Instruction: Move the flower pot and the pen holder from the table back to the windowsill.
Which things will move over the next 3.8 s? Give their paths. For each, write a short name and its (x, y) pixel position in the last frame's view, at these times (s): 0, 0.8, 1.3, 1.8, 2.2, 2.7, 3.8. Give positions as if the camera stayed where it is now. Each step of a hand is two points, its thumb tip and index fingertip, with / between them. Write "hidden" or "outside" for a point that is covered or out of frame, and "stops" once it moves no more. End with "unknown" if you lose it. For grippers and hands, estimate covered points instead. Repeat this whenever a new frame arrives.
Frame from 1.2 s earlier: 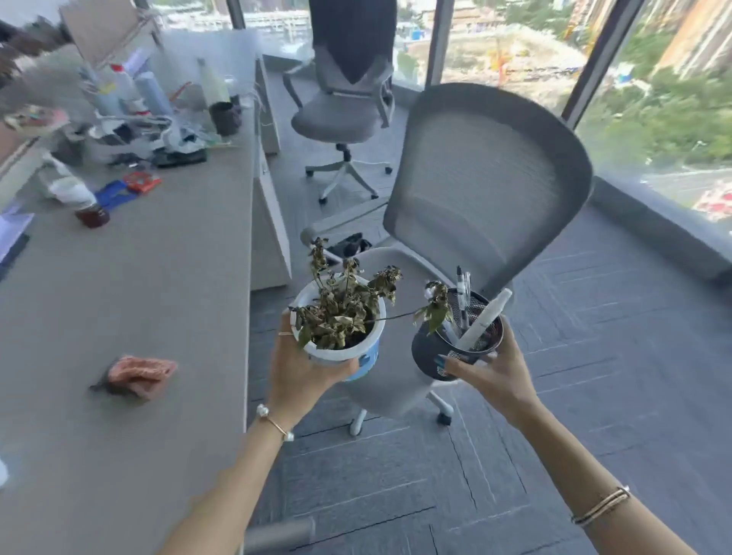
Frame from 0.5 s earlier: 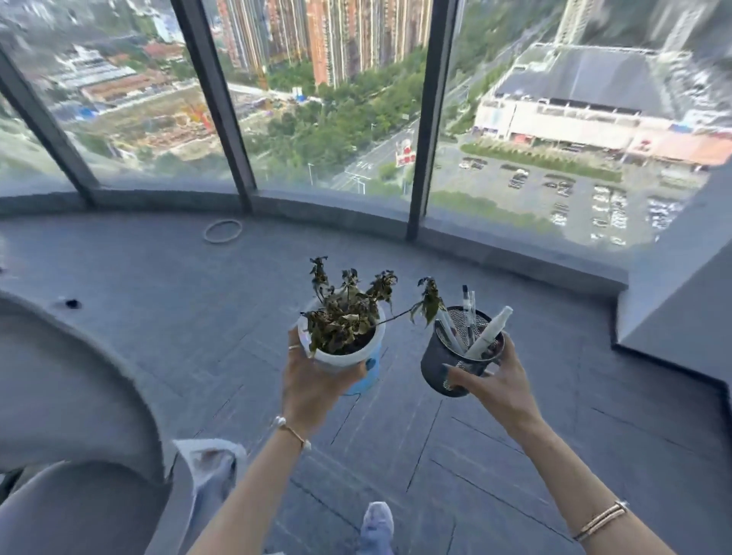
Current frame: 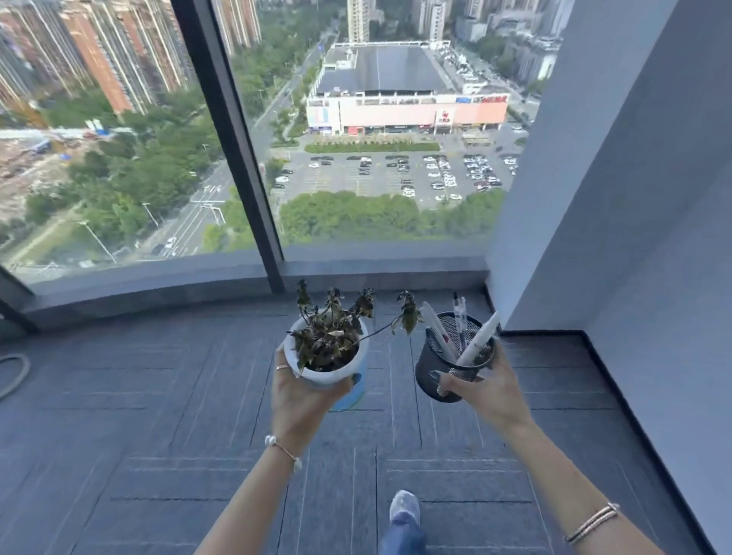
white flower pot with wilted plant: (327, 352) (371, 192) (373, 211) (342, 222) (326, 234) (322, 247) (321, 255)
black mesh pen holder with pens: (453, 359) (424, 201) (418, 215) (381, 226) (363, 238) (365, 251) (361, 256)
left hand: (359, 382)/(312, 334) (384, 200)/(363, 190) (386, 216)/(366, 211) (352, 227)/(336, 219) (335, 239)/(320, 231) (331, 254)/(317, 245) (326, 261)/(308, 251)
right hand: (432, 377)/(461, 341) (415, 206)/(429, 199) (410, 222)/(421, 212) (373, 231)/(384, 225) (356, 242)/(367, 236) (358, 257)/(368, 250) (355, 262)/(366, 252)

